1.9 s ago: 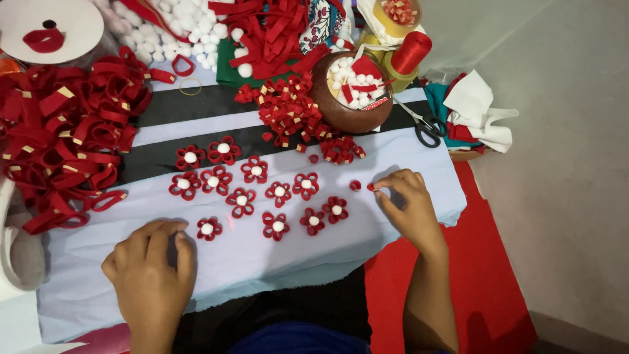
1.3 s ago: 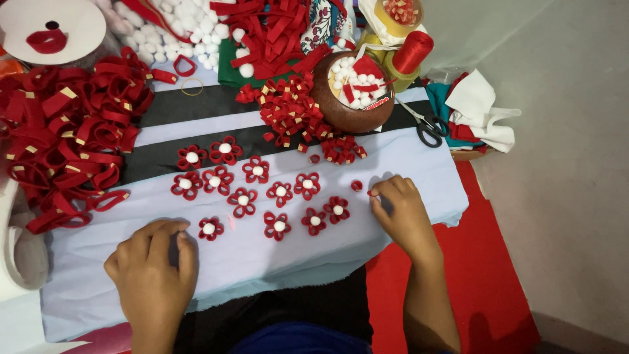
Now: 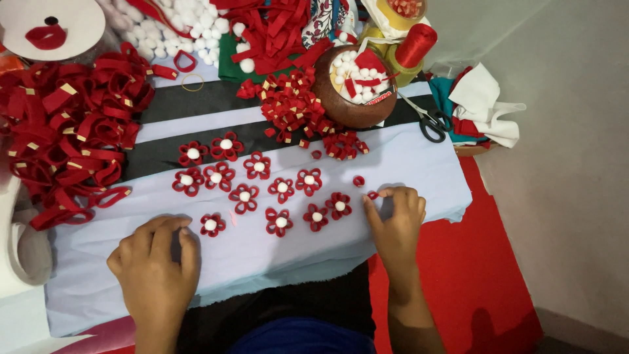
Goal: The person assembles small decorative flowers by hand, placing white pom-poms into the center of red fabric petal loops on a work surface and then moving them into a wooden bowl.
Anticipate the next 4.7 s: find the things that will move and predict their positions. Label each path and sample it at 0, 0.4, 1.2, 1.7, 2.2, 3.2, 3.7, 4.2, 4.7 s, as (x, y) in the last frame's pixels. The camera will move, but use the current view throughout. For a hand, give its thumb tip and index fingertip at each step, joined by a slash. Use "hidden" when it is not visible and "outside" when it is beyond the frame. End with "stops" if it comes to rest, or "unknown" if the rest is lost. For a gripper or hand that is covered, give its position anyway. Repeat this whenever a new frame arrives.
right hand: (365, 200)/(380, 193) (365, 199)/(379, 192) (371, 198)/(383, 185) (367, 198)/(376, 183) (372, 194)/(375, 184) (365, 189)/(367, 179) (363, 192)/(367, 178) (392, 164)/(386, 160) (361, 152)/(348, 146)

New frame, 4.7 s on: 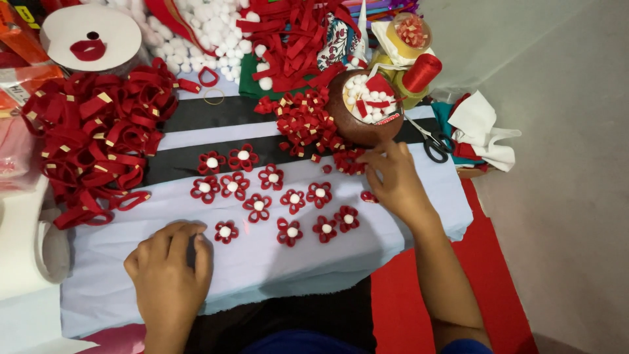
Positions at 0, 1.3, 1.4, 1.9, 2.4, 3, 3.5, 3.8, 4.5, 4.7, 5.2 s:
left hand: (196, 240)/(202, 229) (197, 239)/(201, 228) (196, 239)/(201, 229) (196, 240)/(201, 229) (196, 240)/(202, 229) (197, 239)/(201, 229) (198, 238)/(202, 228) (197, 238)/(202, 227) (204, 233)/(209, 220) (204, 230)/(208, 226) (199, 225)/(200, 218)
right hand: (369, 167)/(357, 161) (383, 159)/(385, 160) (380, 159)/(387, 162) (377, 159)/(380, 158) (383, 155)/(391, 154) (386, 150)/(394, 151) (389, 153)/(393, 150) (384, 155)/(395, 150) (380, 149)/(374, 140) (382, 152)/(369, 141) (350, 188)/(340, 177)

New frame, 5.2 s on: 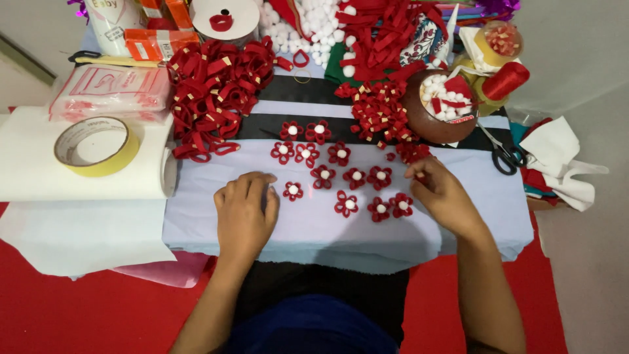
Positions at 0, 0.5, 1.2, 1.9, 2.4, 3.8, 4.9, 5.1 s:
small red fabric petal loop: hidden hidden (348, 220) (354, 223) (363, 232) (356, 234) (374, 235) (434, 221)
left hand: (271, 190)/(272, 184) (269, 190)/(268, 183) (268, 199)/(276, 195) (327, 226)/(335, 220) (324, 211)/(326, 206) (344, 228)/(348, 215) (352, 245)/(355, 224) (297, 224)/(304, 214)
right hand: (413, 186)/(405, 175) (395, 173)/(410, 167) (362, 217)/(363, 212) (353, 232)/(357, 226) (362, 238)/(366, 235) (363, 240)/(357, 234) (377, 241)/(378, 241) (438, 232)/(433, 228)

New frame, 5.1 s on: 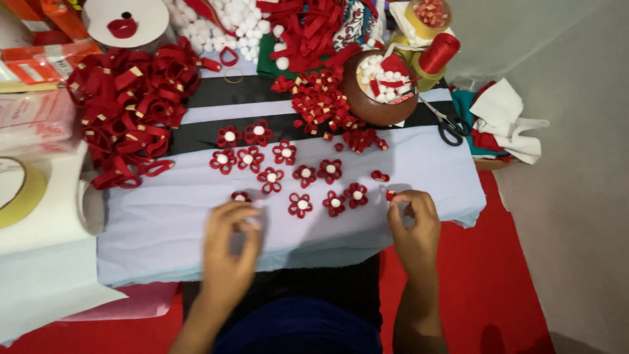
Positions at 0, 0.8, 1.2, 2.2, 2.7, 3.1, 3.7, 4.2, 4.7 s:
left hand: (252, 225)/(257, 214) (164, 217)/(167, 204) (166, 217)/(170, 205) (167, 218)/(176, 208) (174, 218)/(180, 206) (178, 218)/(186, 206) (183, 216)/(191, 207) stops
right hand: (396, 206)/(391, 203) (386, 198)/(383, 191) (382, 201)/(385, 191) (407, 194)/(397, 187) (390, 156)/(386, 150) (386, 151)/(383, 153) (389, 146)/(390, 147) (387, 153)/(384, 146) (392, 152)/(387, 152)

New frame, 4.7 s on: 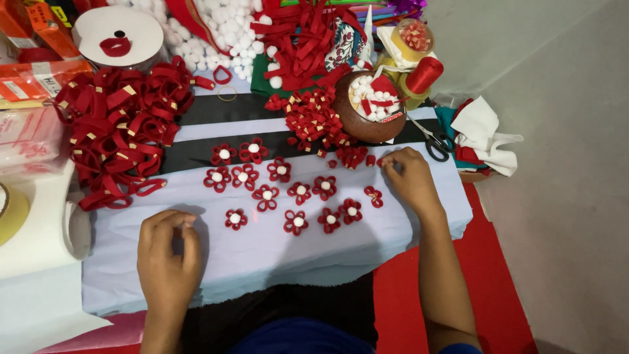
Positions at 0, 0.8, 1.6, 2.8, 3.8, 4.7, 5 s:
small red fabric petal loop: (380, 162) (361, 197) stops
small red fabric petal loop: (371, 160) (371, 160) (371, 160) (376, 157) (369, 210) stops
right hand: (385, 163)/(380, 163) (363, 203)/(359, 196) (367, 204)/(368, 193) (377, 158)/(374, 158) (372, 214)/(368, 210) (372, 214)/(372, 203) (379, 202)/(371, 195)

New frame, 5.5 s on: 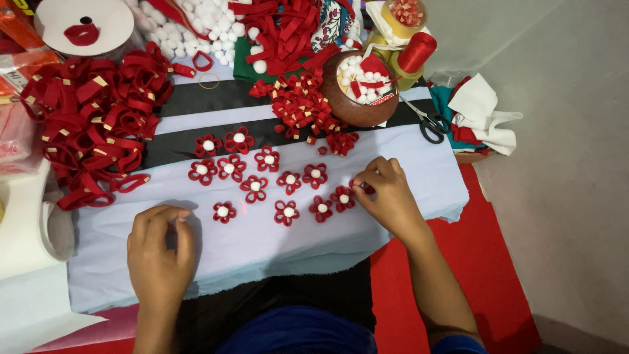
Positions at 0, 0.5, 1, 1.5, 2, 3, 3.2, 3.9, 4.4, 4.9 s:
white pom-pom: hidden hidden hidden hidden hidden (382, 97) (376, 153) (371, 186) stops
right hand: (354, 187)/(353, 183) (360, 191)/(358, 182) (383, 193)/(381, 192) (383, 189)/(377, 191) (389, 104)/(389, 112) (384, 101)/(383, 91) (376, 154)/(375, 151) (368, 193)/(367, 180) (375, 191)/(372, 185) (378, 190)/(376, 184)

